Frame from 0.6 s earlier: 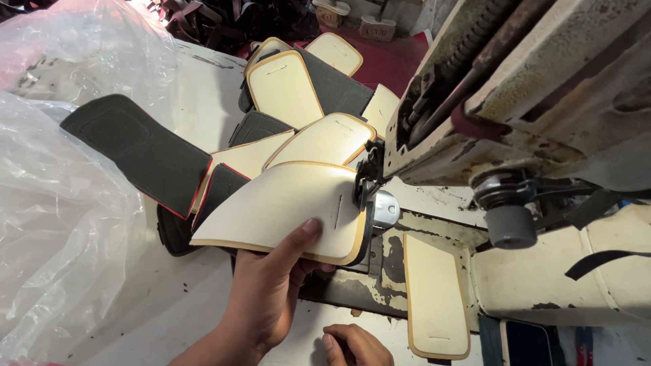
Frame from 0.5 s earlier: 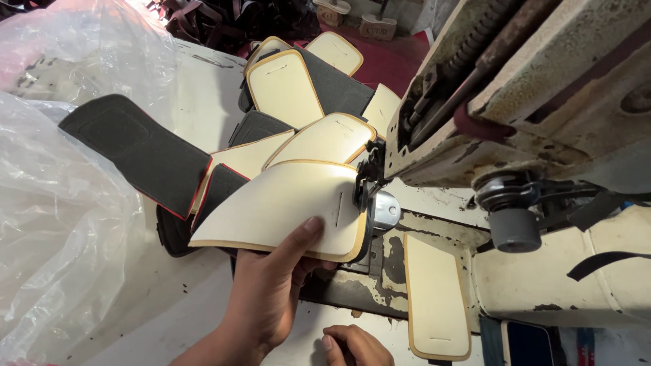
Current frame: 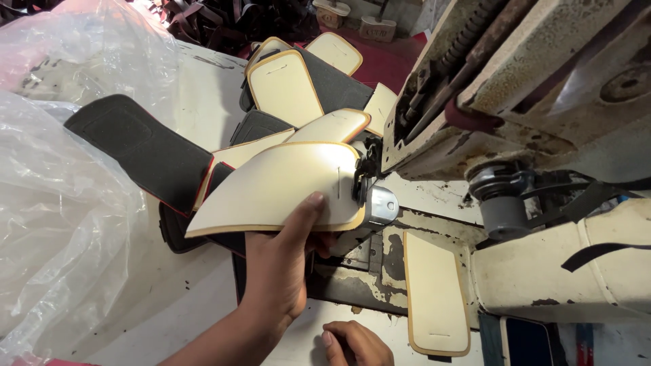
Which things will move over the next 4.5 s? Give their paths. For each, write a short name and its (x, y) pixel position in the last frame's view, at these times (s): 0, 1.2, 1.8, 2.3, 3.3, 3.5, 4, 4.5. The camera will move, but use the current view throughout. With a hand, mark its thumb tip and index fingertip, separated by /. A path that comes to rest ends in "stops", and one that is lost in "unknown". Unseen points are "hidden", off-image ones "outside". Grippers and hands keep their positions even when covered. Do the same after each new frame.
cream panel with tan edging and black backing: (285, 190) (311, 220) (305, 244) (323, 266) (324, 263) (325, 260) (322, 250) (322, 235)
left hand: (312, 203)/(307, 188) (320, 304)/(312, 280) (293, 224)/(316, 197) (301, 253)/(324, 240) (297, 245)/(328, 236) (304, 242)/(331, 228) (312, 284)/(289, 213) (311, 253)/(311, 211)
right hand: (326, 337)/(325, 334) (329, 336)/(329, 335) (369, 340)/(352, 319) (369, 337)/(349, 324) (366, 338)/(348, 330) (367, 339)/(343, 334) (372, 337)/(355, 333) (366, 314)/(347, 312)

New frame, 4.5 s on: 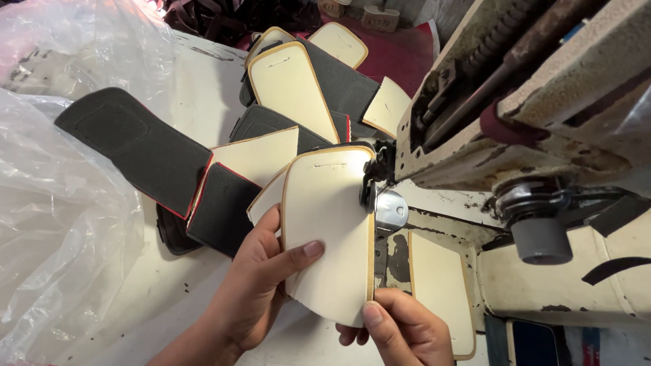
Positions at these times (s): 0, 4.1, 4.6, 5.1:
cream panel with tan edging and black backing: (328, 232) (267, 201) (301, 165) (297, 161)
left hand: (317, 250)/(316, 208) (248, 252)/(242, 235) (248, 206)/(225, 171) (273, 351)/(277, 325)

